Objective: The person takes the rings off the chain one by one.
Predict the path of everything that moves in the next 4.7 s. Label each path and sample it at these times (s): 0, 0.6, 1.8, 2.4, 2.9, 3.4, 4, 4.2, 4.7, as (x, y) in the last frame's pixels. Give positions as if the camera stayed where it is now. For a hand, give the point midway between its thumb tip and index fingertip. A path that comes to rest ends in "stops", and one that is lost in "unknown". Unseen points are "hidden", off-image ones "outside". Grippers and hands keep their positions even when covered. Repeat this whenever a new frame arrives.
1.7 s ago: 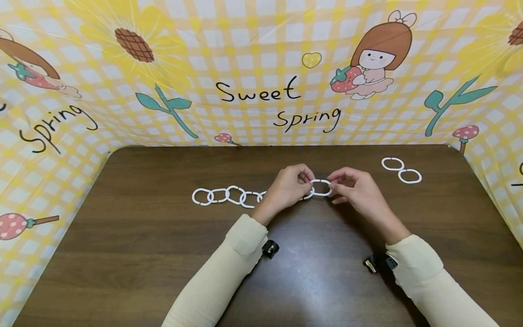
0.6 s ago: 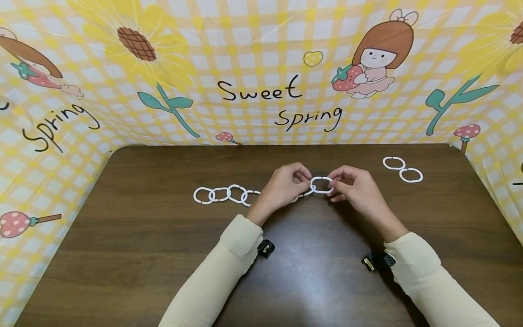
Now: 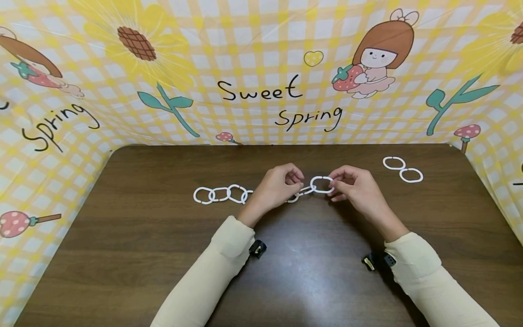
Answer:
left hand: (293, 182) (292, 189) (291, 194) (292, 192) (293, 190) (294, 188) stops

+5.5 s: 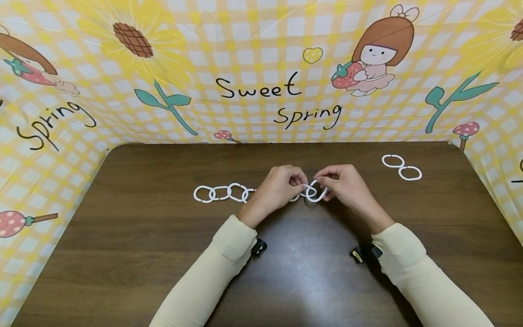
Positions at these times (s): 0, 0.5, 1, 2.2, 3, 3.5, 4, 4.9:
white plastic ring: (316, 191) (316, 191) (316, 192) (325, 190) (343, 183) (363, 178) (387, 173) (413, 161)
right hand: (307, 179) (306, 180) (305, 180) (314, 177) (337, 173) (358, 170) (383, 164) (409, 154)

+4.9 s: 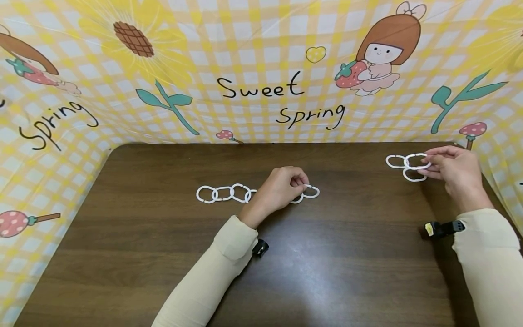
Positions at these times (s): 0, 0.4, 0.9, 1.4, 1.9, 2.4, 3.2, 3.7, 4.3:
right hand: (414, 154) (420, 153) (419, 153) (417, 155) (416, 154) (416, 155) (416, 156) (417, 158) (383, 148)

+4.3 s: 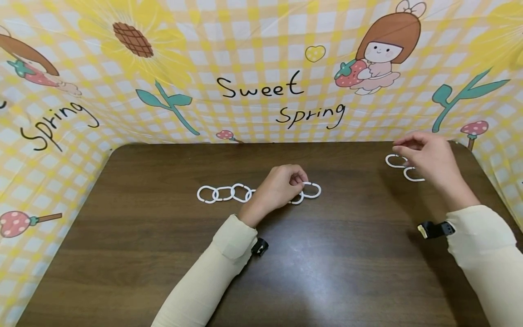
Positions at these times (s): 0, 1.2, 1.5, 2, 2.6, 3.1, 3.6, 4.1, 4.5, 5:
left hand: (295, 183) (293, 183) (293, 182) (292, 181) (286, 180) (283, 187) (285, 191) (286, 193) (287, 191) (285, 189)
right hand: (383, 147) (322, 177) (312, 182) (306, 186) stops

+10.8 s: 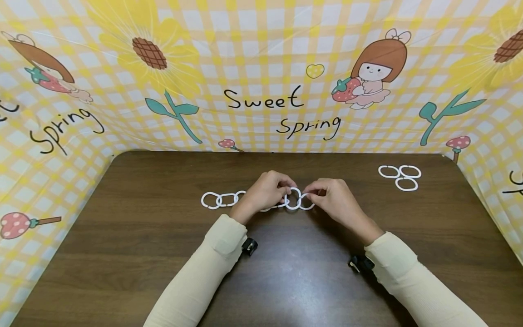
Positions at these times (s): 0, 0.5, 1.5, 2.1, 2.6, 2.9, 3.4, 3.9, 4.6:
white plastic ring: (306, 201) (315, 198) (355, 187) (380, 183) stops
right hand: (296, 195) (306, 190) (351, 178) (374, 176) (382, 176) (383, 177) (381, 179) (382, 179) (373, 175)

